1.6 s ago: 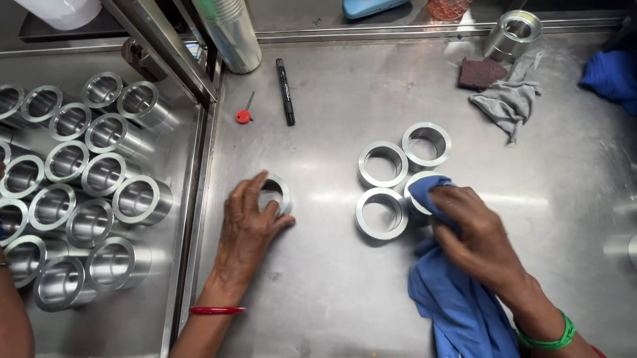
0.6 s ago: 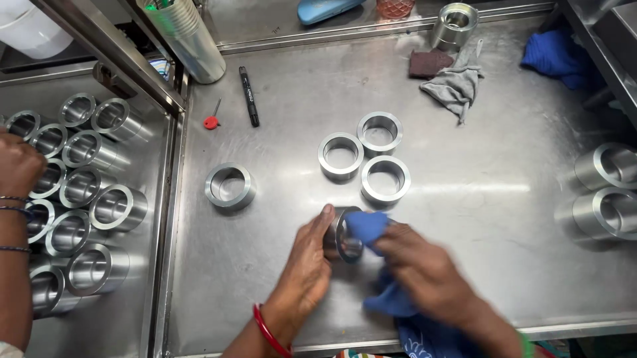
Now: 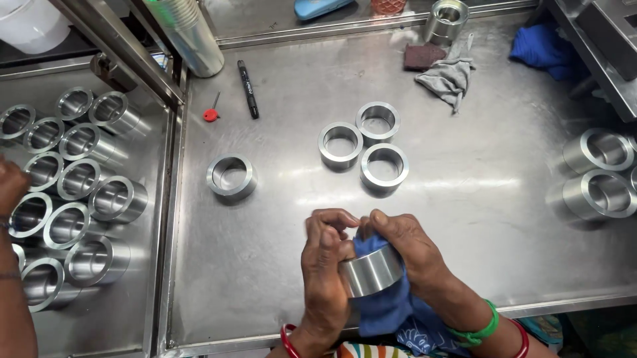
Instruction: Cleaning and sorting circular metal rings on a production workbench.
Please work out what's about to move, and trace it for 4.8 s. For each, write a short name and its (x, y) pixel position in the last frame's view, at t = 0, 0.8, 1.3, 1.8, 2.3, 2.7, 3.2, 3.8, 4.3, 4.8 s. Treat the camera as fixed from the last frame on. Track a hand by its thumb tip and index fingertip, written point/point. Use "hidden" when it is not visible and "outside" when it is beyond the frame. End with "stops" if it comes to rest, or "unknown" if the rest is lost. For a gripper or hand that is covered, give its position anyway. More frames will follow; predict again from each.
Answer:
blue patterned cloth: (390, 303) (388, 311) (392, 285) (432, 269) (442, 254) (444, 265) (421, 302) (429, 285) (434, 282) (419, 304)
shiny metal ring: (371, 271) (354, 244) (353, 262) (279, 236) (237, 221) stops
shiny metal ring: (384, 167) (384, 167) (384, 167) (384, 167) (390, 163) (386, 197) (366, 238) (370, 228) (382, 221) (388, 269)
left hand: (323, 226)/(351, 236) (314, 227)/(351, 224) (338, 245)/(366, 223) (295, 242)/(272, 212) (391, 203)/(390, 173) (396, 230)/(382, 216) (376, 273)/(342, 208) (323, 232)/(314, 208) (392, 236)/(385, 234) (357, 226)/(375, 257)
right hand: (375, 211)/(374, 247) (398, 220)/(371, 252) (372, 250)/(385, 231) (428, 212)/(430, 200) (460, 212)/(450, 187) (463, 220)/(456, 198) (387, 249)/(365, 222) (397, 266)/(370, 252) (445, 244)/(434, 227) (405, 217)/(390, 242)

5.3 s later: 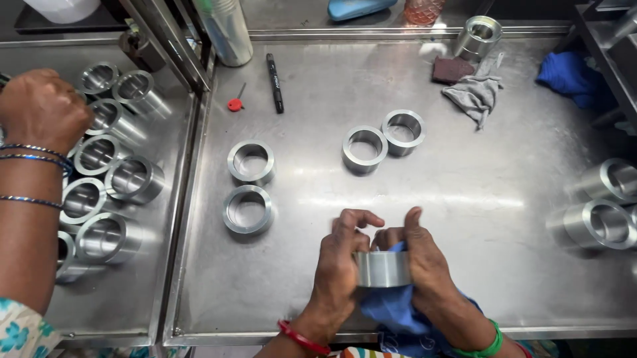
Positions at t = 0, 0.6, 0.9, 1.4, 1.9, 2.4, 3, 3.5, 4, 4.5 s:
blue patterned cloth: (400, 310) (439, 280) (443, 259) (440, 263) (419, 290) (421, 309) (439, 287) (466, 262) (467, 261) (439, 284)
shiny metal ring: (383, 268) (343, 221) (297, 177) (284, 185) stops
shiny metal ring: (364, 148) (364, 148) (364, 148) (378, 177) (415, 240) (413, 264) (400, 228) (311, 144) (300, 147) (300, 147)
shiny metal ring: (402, 131) (402, 131) (402, 131) (402, 131) (402, 131) (402, 131) (402, 131) (402, 131) (409, 164) (435, 228)
left hand: (346, 213)/(374, 223) (365, 234)/(348, 196) (312, 191)/(313, 163) (379, 177)/(369, 187) (393, 228)/(394, 220) (391, 209)/(409, 221) (394, 204)/(402, 203) (327, 152)/(320, 129) (416, 183)/(404, 180) (392, 212)/(407, 223)
right hand: (413, 213)/(393, 257) (456, 226)/(458, 231) (458, 236)/(463, 217) (460, 230)/(452, 208) (430, 204)/(415, 215) (429, 217)/(407, 247) (463, 227)/(463, 234) (504, 232)/(490, 216) (503, 223)/(486, 205) (448, 202)/(422, 211)

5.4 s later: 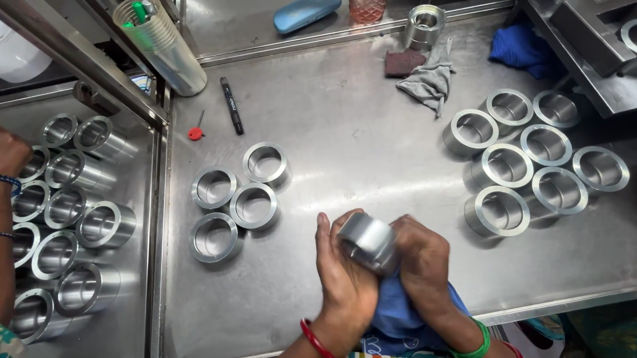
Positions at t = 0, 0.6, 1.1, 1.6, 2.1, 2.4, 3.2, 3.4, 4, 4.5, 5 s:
blue patterned cloth: (403, 313) (415, 268) (418, 261) (418, 282) outside (520, 273) (545, 282) (599, 284) (527, 275) (484, 304) (466, 249)
shiny metal ring: (215, 188) (215, 188) (215, 188) (169, 183) (171, 189) (187, 202) stops
shiny metal ring: (254, 206) (254, 206) (254, 206) (201, 206) (200, 216) (222, 227) stops
shiny metal ring: (265, 164) (265, 164) (242, 169) (206, 159) (192, 145) (207, 157) stops
shiny metal ring: (367, 242) (308, 193) (282, 194) (257, 174) (227, 162) (233, 163) (237, 183) stops
shiny metal ring: (473, 131) (473, 131) (473, 131) (473, 131) (473, 131) (473, 131) (479, 143) (472, 145) (441, 179) (404, 237) (404, 237)
shiny metal ring: (509, 107) (509, 107) (509, 107) (509, 107) (509, 107) (509, 107) (509, 100) (504, 101) (409, 185) stops
shiny metal ring: (545, 145) (545, 145) (545, 145) (545, 145) (545, 145) (545, 145) (547, 143) (536, 143) (500, 167) (455, 216) (455, 216)
left hand: (323, 220)/(361, 215) (339, 212)/(329, 178) (318, 201)/(301, 173) (279, 176)/(261, 152) (242, 168)/(234, 156) (255, 173)/(240, 158) (538, 174)/(552, 133) (559, 176)/(550, 136) (502, 174)/(517, 157) (382, 217)/(389, 200) (282, 227)/(288, 221)
right hand: (397, 238)/(386, 238) (440, 219)/(439, 223) (435, 225)/(434, 232) (428, 267)/(430, 249) (565, 166)/(543, 153) (511, 272)/(517, 258) (549, 281)/(551, 255) (626, 268)/(632, 235) (509, 204)/(538, 170) (418, 288)/(402, 245) (378, 252)/(353, 218)

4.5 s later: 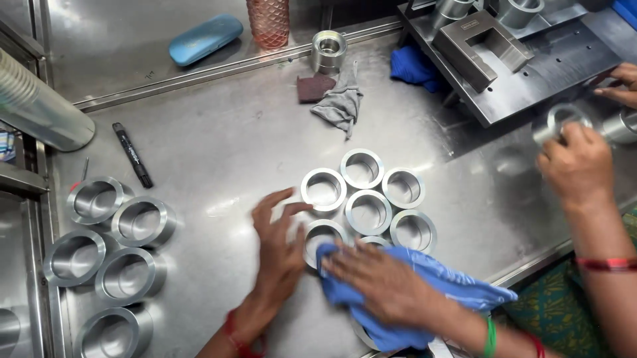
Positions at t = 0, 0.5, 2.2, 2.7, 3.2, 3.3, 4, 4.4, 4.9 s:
blue patterned cloth: (408, 290) (386, 243) (362, 318) (379, 261) (421, 322) (423, 331) (398, 273) (381, 296) (371, 289)
shiny metal ring: (324, 244) (324, 244) (324, 244) (324, 244) (324, 244) (324, 244) (305, 261) (301, 281) (312, 297)
left hand: (307, 228)/(311, 211) (206, 259)/(211, 251) (330, 327)/(323, 276) (340, 249)/(333, 236) (435, 329)/(422, 308) (418, 311)/(414, 294) (316, 248)/(320, 258) (272, 252)/(288, 266) (283, 267)/(301, 278)
right hand: (353, 289)/(332, 250) (310, 262)/(280, 234) (382, 321)/(359, 306) (413, 239)/(391, 235) (521, 97)/(511, 96) (539, 130)/(525, 136) (406, 278)/(396, 264) (335, 308)/(332, 280) (344, 262)/(341, 251)

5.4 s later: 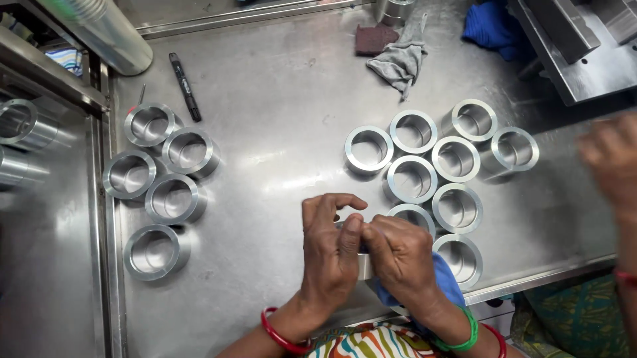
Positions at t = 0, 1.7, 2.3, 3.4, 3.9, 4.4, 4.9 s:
blue patterned cloth: (430, 290) (539, 260) (376, 222) (407, 275) (460, 261) (456, 259) (383, 234)
shiny metal ring: (360, 257) (225, 216) stops
shiny metal ring: (368, 150) (376, 155) hidden (369, 237) (307, 179) (254, 174) (254, 174)
shiny metal ring: (411, 179) (411, 179) (411, 179) (411, 179) (411, 179) (421, 184) (350, 238)
left hand: (355, 218)/(366, 230) (363, 186)/(366, 160) (338, 216)/(364, 222) (325, 206)/(371, 205) (324, 197)/(313, 164) (393, 212)/(406, 208) (324, 208)/(346, 213)
right hand: (368, 227)/(373, 242) (512, 311)/(494, 255) (357, 244)/(366, 205) (410, 236)/(391, 239) (512, 220)/(478, 236) (488, 227)/(469, 222) (336, 246)/(353, 209)

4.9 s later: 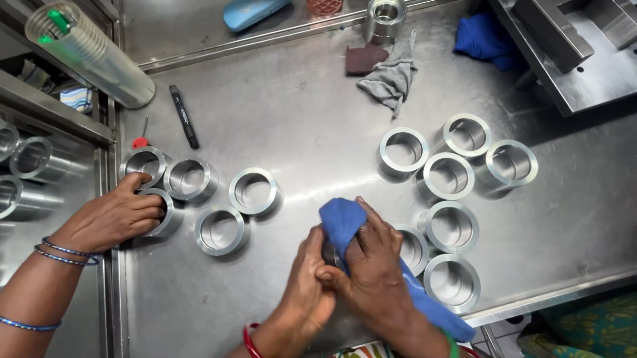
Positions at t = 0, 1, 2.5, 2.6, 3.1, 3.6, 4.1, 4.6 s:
blue patterned cloth: (373, 249) (389, 300) (422, 279) (381, 268) (395, 288) (393, 301) (438, 291) (434, 276)
shiny metal ring: (334, 254) (368, 275) (292, 193) (292, 193) (292, 193) (292, 193) (292, 193) hidden
shiny metal ring: (406, 251) hidden (356, 240) (359, 249) (378, 309) (373, 267) (331, 255) (300, 237)
left hand: (320, 224)/(342, 228) (324, 219)/(360, 255) (353, 227)/(364, 235) (343, 231)/(365, 240) (336, 248)/(366, 249) (332, 216)/(372, 229) (358, 268)/(348, 237) (324, 250)/(321, 220)
right hand: (327, 260)/(344, 225) (434, 229)/(378, 245) (413, 265)/(425, 242) (349, 270)/(371, 234) (404, 242)/(373, 261) (434, 227)/(379, 240) (450, 234)/(447, 245) (450, 232)/(447, 245)

